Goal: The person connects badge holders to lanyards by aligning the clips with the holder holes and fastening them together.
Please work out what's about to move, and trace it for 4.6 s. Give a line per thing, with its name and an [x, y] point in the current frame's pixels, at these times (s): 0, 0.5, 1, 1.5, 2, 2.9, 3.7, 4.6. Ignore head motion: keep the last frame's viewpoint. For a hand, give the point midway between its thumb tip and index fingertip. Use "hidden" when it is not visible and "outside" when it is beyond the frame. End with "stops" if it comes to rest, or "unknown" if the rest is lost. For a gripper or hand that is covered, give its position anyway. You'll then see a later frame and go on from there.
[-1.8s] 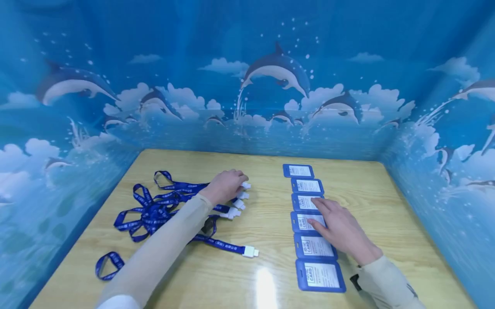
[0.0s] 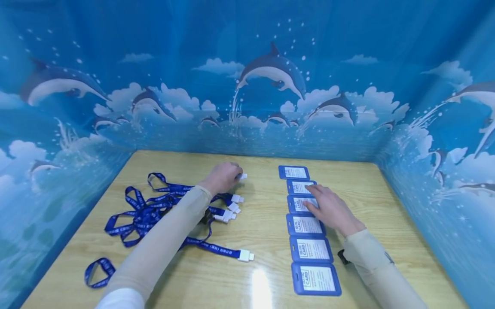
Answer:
blue badge holder: [294, 173] [294, 173] [294, 173] [293, 171] [290, 172] hidden [284, 176] [282, 176]
blue lanyard with white clip: [188, 188] [189, 187] [189, 187] [191, 186] [191, 187] [198, 186] [204, 184] [207, 182]
left hand: [240, 178] [241, 175] [243, 174] [243, 175] [245, 175] [251, 179] [254, 180] [259, 179]
right hand: [304, 195] [304, 184] [301, 180] [299, 180] [296, 182] unknown

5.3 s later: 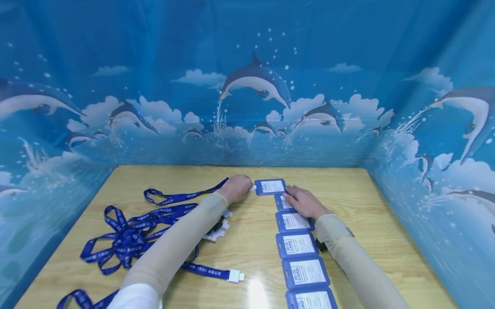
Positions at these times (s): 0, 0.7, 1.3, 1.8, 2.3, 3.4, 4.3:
left hand: [250, 190] [252, 189] [254, 190] [256, 189] [255, 189] [247, 183] [226, 205]

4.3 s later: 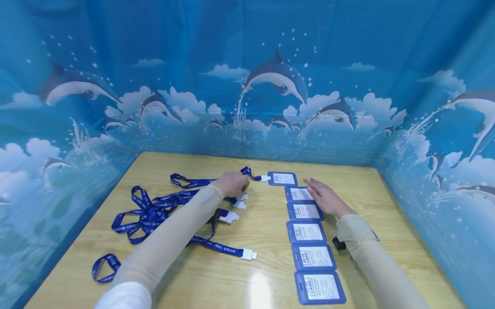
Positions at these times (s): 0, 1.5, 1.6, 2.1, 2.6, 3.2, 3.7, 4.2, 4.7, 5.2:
blue badge holder: [301, 194] [301, 194] [301, 194] [300, 193] [298, 194] [293, 194] [291, 194] [291, 195] [291, 194] [286, 195]
blue lanyard with white clip: [189, 194] [189, 196] [189, 197] [190, 196] [191, 196] [195, 196] [198, 195] [201, 195] stops
left hand: [242, 193] [249, 191] [249, 191] [249, 189] [252, 190] [254, 190] [257, 191] [261, 193] [265, 194] [265, 195]
right hand: [306, 184] [313, 192] [313, 191] [311, 192] [309, 194] [302, 195] [301, 195] [300, 195] [300, 195] [296, 195]

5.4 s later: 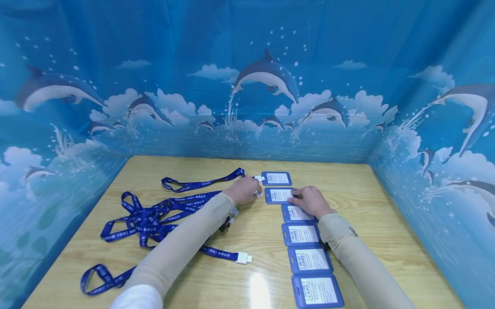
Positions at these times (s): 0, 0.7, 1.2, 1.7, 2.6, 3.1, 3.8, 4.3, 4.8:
blue lanyard with white clip: hidden hidden hidden hidden [172, 206] [172, 205] [175, 205] [179, 206] [183, 207]
left hand: [260, 196] [263, 192] [262, 195] [252, 184] [234, 213] [234, 212] [238, 207] [244, 206] [248, 206]
right hand: [290, 195] [286, 196] [286, 196] [292, 196] [305, 209] [307, 210] [311, 211] [310, 212] [307, 213]

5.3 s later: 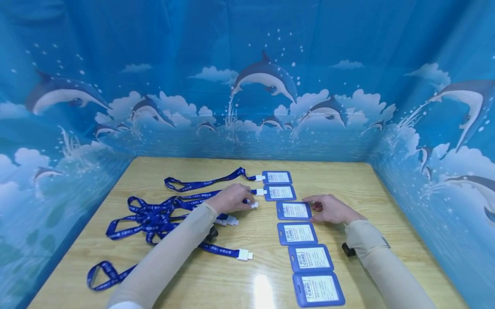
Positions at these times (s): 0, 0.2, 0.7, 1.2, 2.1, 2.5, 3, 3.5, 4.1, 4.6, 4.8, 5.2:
blue badge holder: [294, 210] [294, 210] [289, 210] [287, 211] [285, 210] stops
blue lanyard with white clip: [189, 206] [189, 206] [191, 207] [193, 209] [200, 209] [200, 208] [205, 207] [202, 203] [205, 201] [198, 207] stops
left hand: [254, 207] [255, 208] [256, 209] [258, 210] [265, 211] [266, 210] [267, 210] [267, 211] [263, 207] [242, 211] [234, 215] [234, 223]
right hand: [305, 211] [304, 211] [299, 211] [298, 212] [296, 211] [295, 210] [298, 213] [299, 213] [297, 211] [302, 211] [303, 216] [302, 228]

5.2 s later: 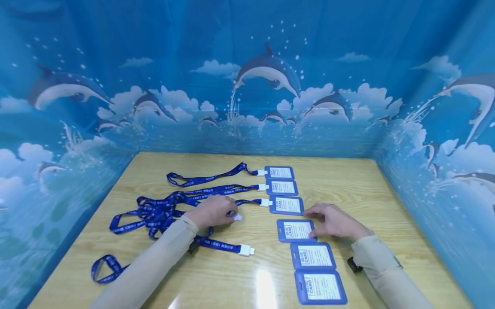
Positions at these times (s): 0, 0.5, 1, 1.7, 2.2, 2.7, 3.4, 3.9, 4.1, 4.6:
blue badge holder: [297, 230] [297, 230] [296, 228] [293, 226] [292, 225] [288, 225] [286, 224] stops
blue lanyard with white clip: [176, 215] [179, 214] [181, 214] [185, 214] [185, 222] [189, 222] [193, 222] stops
left hand: [236, 219] [239, 217] [243, 214] [249, 215] [252, 218] [258, 219] [262, 223] stops

